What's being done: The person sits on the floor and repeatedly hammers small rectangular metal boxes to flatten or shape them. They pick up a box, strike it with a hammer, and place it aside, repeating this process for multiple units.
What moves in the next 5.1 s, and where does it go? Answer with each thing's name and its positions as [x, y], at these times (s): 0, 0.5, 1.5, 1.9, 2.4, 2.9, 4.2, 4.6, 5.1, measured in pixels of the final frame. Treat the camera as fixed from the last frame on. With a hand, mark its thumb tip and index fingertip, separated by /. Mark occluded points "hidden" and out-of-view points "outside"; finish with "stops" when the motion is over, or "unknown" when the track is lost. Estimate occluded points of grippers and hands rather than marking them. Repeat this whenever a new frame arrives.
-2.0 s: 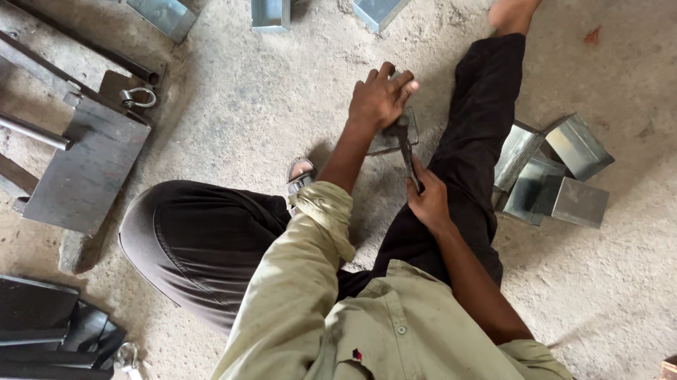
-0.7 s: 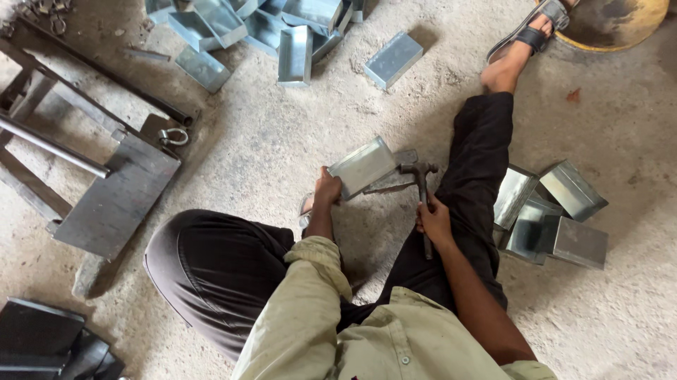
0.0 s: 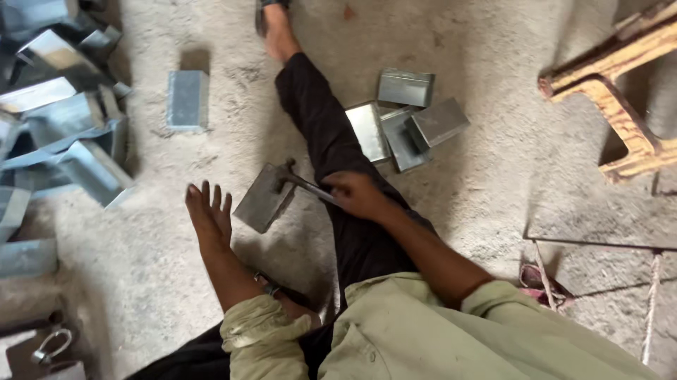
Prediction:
ball-peen hammer: [309, 187] [321, 195] [321, 195] [321, 195] [298, 185] [308, 189] [278, 164] [281, 180] [290, 186]
rectangular sheet-metal box: hidden hidden [441, 184] [355, 147] [253, 220] [268, 222] [249, 208] [248, 207] [251, 182]
left hand: [189, 192]/[187, 185] [227, 218]/[232, 214] [233, 206]/[234, 203] [281, 175]/[270, 152] [233, 216]/[233, 206] [253, 208]/[256, 189] [253, 191]/[249, 188] [253, 190]/[249, 186] [251, 195]/[237, 187]
right hand: [337, 190]/[330, 178] [427, 257]/[427, 232] [468, 176]/[474, 175] [386, 140]/[394, 140] [287, 198]/[286, 178] [299, 204]/[293, 174] [281, 185]/[267, 160] [285, 197]/[267, 176] [284, 210]/[274, 177]

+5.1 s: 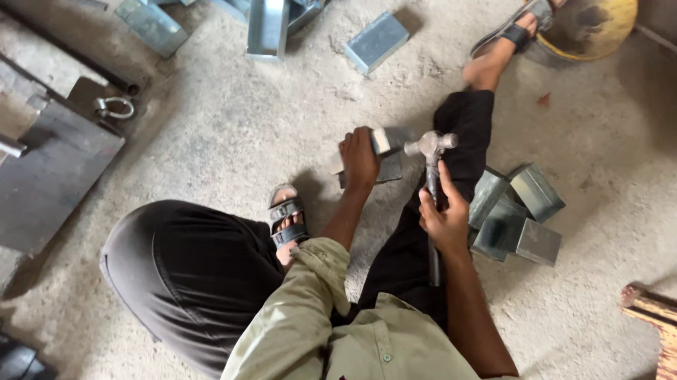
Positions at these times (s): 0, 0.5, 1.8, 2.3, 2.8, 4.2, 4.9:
ball-peen hammer: [433, 179] [378, 165] [419, 180] [554, 201] [420, 174] [453, 159] [404, 171]
rectangular sheet-metal box: [383, 141] [390, 150] [362, 141] [355, 158] [391, 153] [353, 164] [354, 168]
left hand: [371, 150]/[369, 136] [364, 162]/[359, 143] [371, 166]/[372, 159] [377, 136]/[368, 156] [367, 151]/[366, 144] [376, 138]/[366, 160] [376, 137]/[366, 162]
right hand: [420, 195]/[437, 163] [378, 186]/[379, 153] [412, 198]/[423, 173] [515, 214]/[573, 196] [412, 195]/[431, 161] [444, 184]/[464, 160] [411, 185]/[412, 160]

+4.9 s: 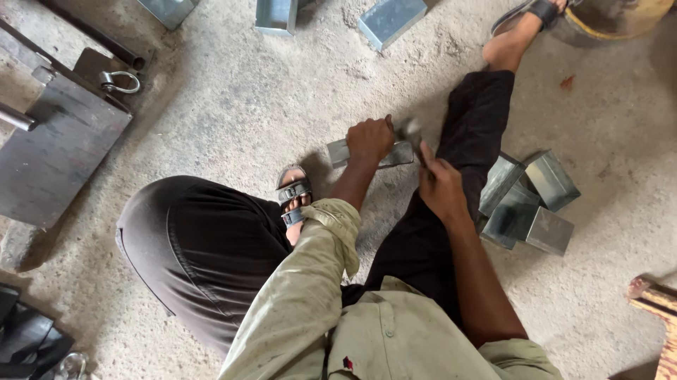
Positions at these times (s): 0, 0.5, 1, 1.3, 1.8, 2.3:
ball-peen hammer: [421, 154] [440, 143] [427, 168] [429, 184] [396, 175] [432, 183]
rectangular sheet-metal box: [366, 149] [368, 151] [369, 151] [399, 117] [400, 123] [399, 128]
left hand: [390, 117]/[379, 143] [391, 119]/[381, 142] [391, 119]/[381, 144] [375, 120]/[374, 123] [369, 127]/[379, 131] [366, 129]/[374, 128]
right hand: [427, 169]/[430, 143] [437, 160]/[448, 134] [424, 183]/[438, 158] [420, 203]/[441, 172] [398, 199]/[404, 179] [422, 201]/[437, 182]

